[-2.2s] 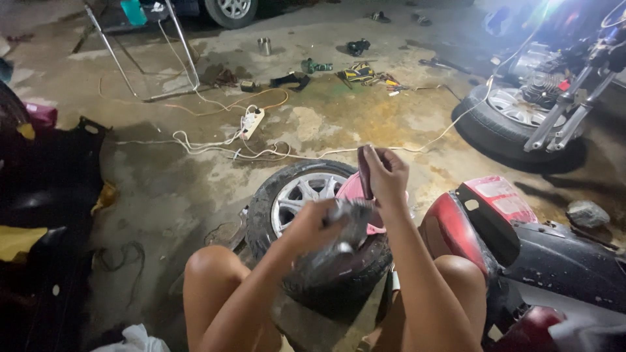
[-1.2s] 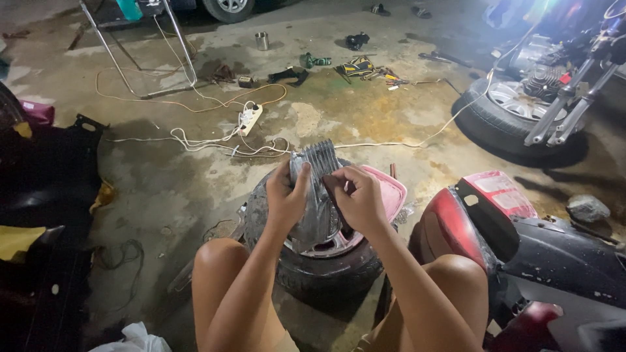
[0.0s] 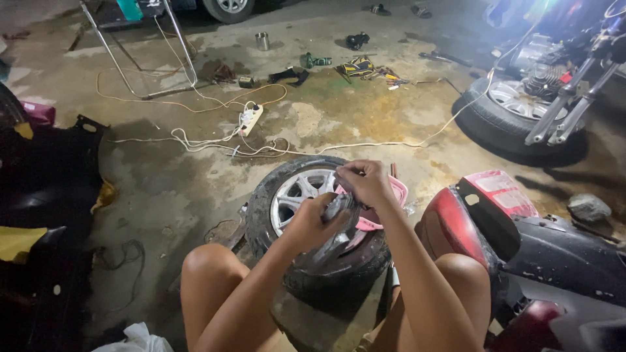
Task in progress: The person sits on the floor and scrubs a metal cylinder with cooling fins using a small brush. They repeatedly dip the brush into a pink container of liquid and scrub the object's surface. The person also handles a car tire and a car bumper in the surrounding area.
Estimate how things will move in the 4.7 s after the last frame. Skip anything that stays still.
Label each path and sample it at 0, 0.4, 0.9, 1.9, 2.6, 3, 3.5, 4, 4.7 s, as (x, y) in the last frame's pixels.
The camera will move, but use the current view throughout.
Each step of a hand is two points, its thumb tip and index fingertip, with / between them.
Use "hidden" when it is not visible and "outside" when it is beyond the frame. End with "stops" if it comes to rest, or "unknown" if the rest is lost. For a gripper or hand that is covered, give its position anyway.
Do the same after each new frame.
finned gray metal engine cover: (331, 227) (331, 223) (322, 205) (336, 223) (320, 203) (322, 207) (331, 223) (338, 228) (326, 218)
small dark maroon scrubber: (346, 186) (347, 182) (350, 190) (351, 186) (344, 195) (341, 196) (351, 186) (373, 168) (348, 190)
left hand: (344, 215)/(339, 203) (339, 213)/(336, 200) (320, 180)/(320, 180) (347, 216)/(344, 207) (318, 179)/(318, 176) (331, 184)/(329, 182) (345, 213)/(342, 207) (347, 210)/(342, 201) (342, 209)/(338, 191)
right hand: (341, 171)/(340, 173) (340, 162)/(340, 164) (341, 169)/(341, 171) (345, 168)/(346, 169) (338, 170)/(333, 172) (337, 171)/(333, 169) (345, 162)/(344, 166) (378, 141)/(376, 145) (340, 168)/(340, 172)

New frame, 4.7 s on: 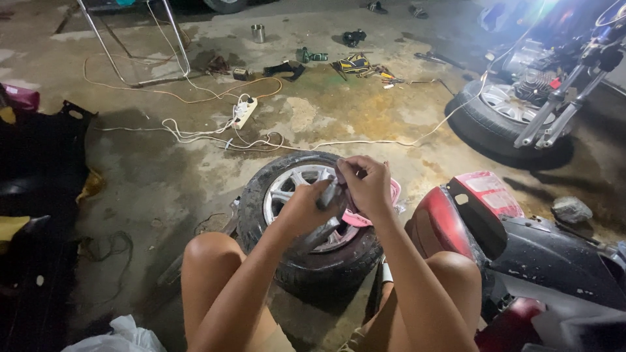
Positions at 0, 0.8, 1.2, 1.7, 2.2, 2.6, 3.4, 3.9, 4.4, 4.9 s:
finned gray metal engine cover: (323, 213) (321, 209) (320, 206) (320, 205) (320, 210) (327, 209) (320, 204) (322, 210) (340, 222) (321, 207)
small dark maroon scrubber: (345, 186) (352, 181) (346, 186) (344, 184) (341, 186) (347, 193) (350, 183) (347, 188) (366, 171) (353, 182)
left hand: (339, 205)/(335, 186) (331, 195)/(329, 187) (330, 190)/(328, 179) (327, 192)/(326, 179) (334, 198)/(331, 183) (341, 207)/(335, 191) (326, 193)/(324, 183) (334, 198)/(328, 183) (344, 227)/(346, 213) (331, 196)/(328, 177)
right hand: (339, 163)/(338, 168) (346, 156)/(345, 159) (344, 160)/(341, 161) (341, 159)/(339, 161) (335, 165)/(334, 166) (338, 170)/(337, 176) (344, 155)/(346, 166) (339, 161)/(339, 172) (370, 138)/(369, 154) (350, 154)/(354, 168)

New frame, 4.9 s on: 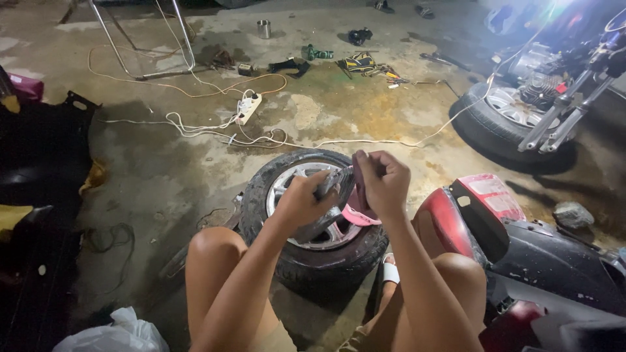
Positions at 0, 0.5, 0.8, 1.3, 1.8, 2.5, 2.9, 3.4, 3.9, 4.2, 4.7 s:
finned gray metal engine cover: (326, 204) (326, 205) (332, 213) (339, 211) (323, 205) (331, 215) (320, 206) (324, 209) (349, 239) (326, 214) (323, 207)
small dark maroon scrubber: (359, 181) (354, 187) (356, 183) (378, 164) (352, 188) (353, 179) (355, 181) (351, 189) (373, 168) (373, 172) (353, 190)
left hand: (336, 194)/(334, 175) (334, 194)/(333, 177) (342, 204)/(343, 189) (341, 206)/(342, 191) (334, 191)/(333, 180) (345, 203)/(341, 199) (332, 192)/(328, 186) (333, 196)/(330, 194) (353, 242)/(349, 232) (332, 210)/(330, 195) (328, 192)/(327, 180)
right hand: (358, 152)/(360, 167) (349, 159)/(349, 171) (351, 160)/(353, 172) (386, 136)/(386, 149) (347, 158)/(348, 170) (348, 157)/(349, 168) (352, 155)/(353, 166) (346, 163)/(346, 173) (375, 144)/(377, 153) (375, 143)/(375, 155) (345, 161)/(348, 172)

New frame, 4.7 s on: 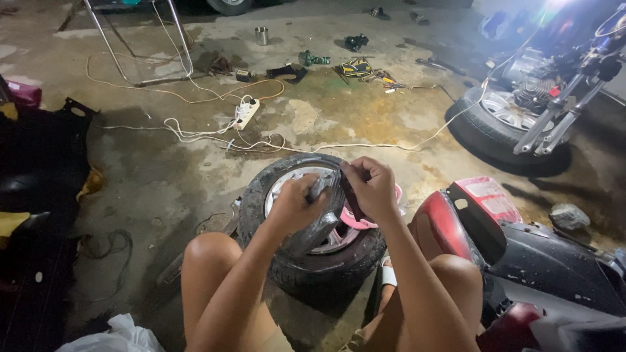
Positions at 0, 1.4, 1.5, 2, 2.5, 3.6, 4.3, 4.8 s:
finned gray metal engine cover: (321, 210) (320, 213) (321, 214) (335, 223) (315, 220) (287, 228) (298, 221) (305, 218)
small dark maroon scrubber: (350, 193) (352, 195) (351, 195) (378, 170) (374, 175) (363, 215) (330, 176) (321, 183)
left hand: (326, 195)/(324, 183) (330, 201)/(327, 187) (330, 201)/(327, 185) (330, 216)/(331, 199) (320, 206)/(314, 194) (272, 211)/(281, 204) (289, 194)/(285, 198) (298, 186)/(299, 203)
right hand: (342, 164)/(345, 175) (345, 166)/(346, 178) (343, 168)/(344, 178) (382, 140)/(382, 152) (372, 149)/(373, 158) (358, 222)/(363, 214) (333, 175)/(335, 175) (316, 182)/(319, 187)

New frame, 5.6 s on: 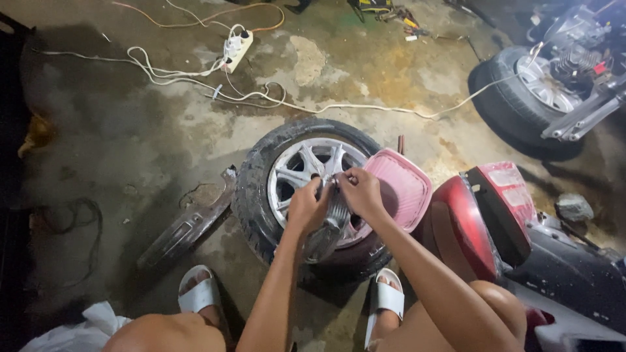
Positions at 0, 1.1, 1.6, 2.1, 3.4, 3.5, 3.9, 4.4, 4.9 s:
finned gray metal engine cover: (328, 221) (323, 225) (317, 227) (316, 225) (324, 235) (329, 234) (311, 228) (308, 227) (314, 227)
small dark maroon scrubber: (339, 184) (370, 198) (380, 186) (355, 199) (334, 183) (338, 180) (370, 190) (366, 202) (372, 180)
left hand: (332, 182)/(322, 179) (321, 199)/(310, 199) (325, 210)/(304, 193) (319, 209)/(298, 192) (330, 220)/(313, 208) (334, 222)/(321, 214) (314, 209)/(299, 213) (308, 209)/(292, 212) (319, 206)/(302, 211)
right hand: (337, 179)/(338, 181) (370, 204)/(373, 202) (369, 179)/(371, 173) (350, 188)/(346, 181) (332, 176)/(332, 179) (336, 166)/(336, 170) (362, 178)/(363, 175) (366, 212)/(370, 199) (360, 178)/(361, 175)

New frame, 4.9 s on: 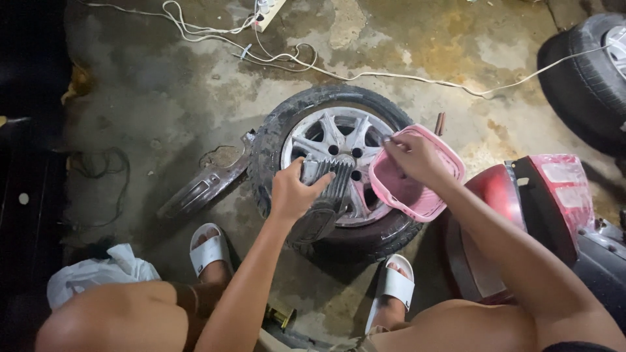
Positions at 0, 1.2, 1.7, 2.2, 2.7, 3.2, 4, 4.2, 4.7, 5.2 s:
finned gray metal engine cover: (319, 199) (342, 197) (318, 198) (321, 201) (339, 203) (325, 197) (341, 203) (345, 203) (335, 200) (345, 201)
small dark maroon scrubber: (393, 156) (385, 137) (391, 175) (360, 174) (355, 159) (364, 166) (357, 162) (368, 148) (365, 172) (360, 160)
left hand: (326, 177)/(309, 181) (352, 198)/(337, 188) (325, 180)/(307, 183) (328, 177)/(310, 176) (344, 188)/(332, 172) (333, 181)/(315, 164) (345, 192)/(334, 181) (354, 197)/(340, 181) (343, 183)/(329, 177) (342, 194)/(339, 182)
right hand: (380, 152)/(383, 150) (380, 124)/(379, 131) (388, 185)/(392, 181) (360, 152)/(357, 148) (353, 149)/(352, 154) (359, 153)/(355, 157) (355, 154)/(353, 158) (368, 132)/(368, 138) (358, 158)/(356, 164) (359, 154)/(358, 156)

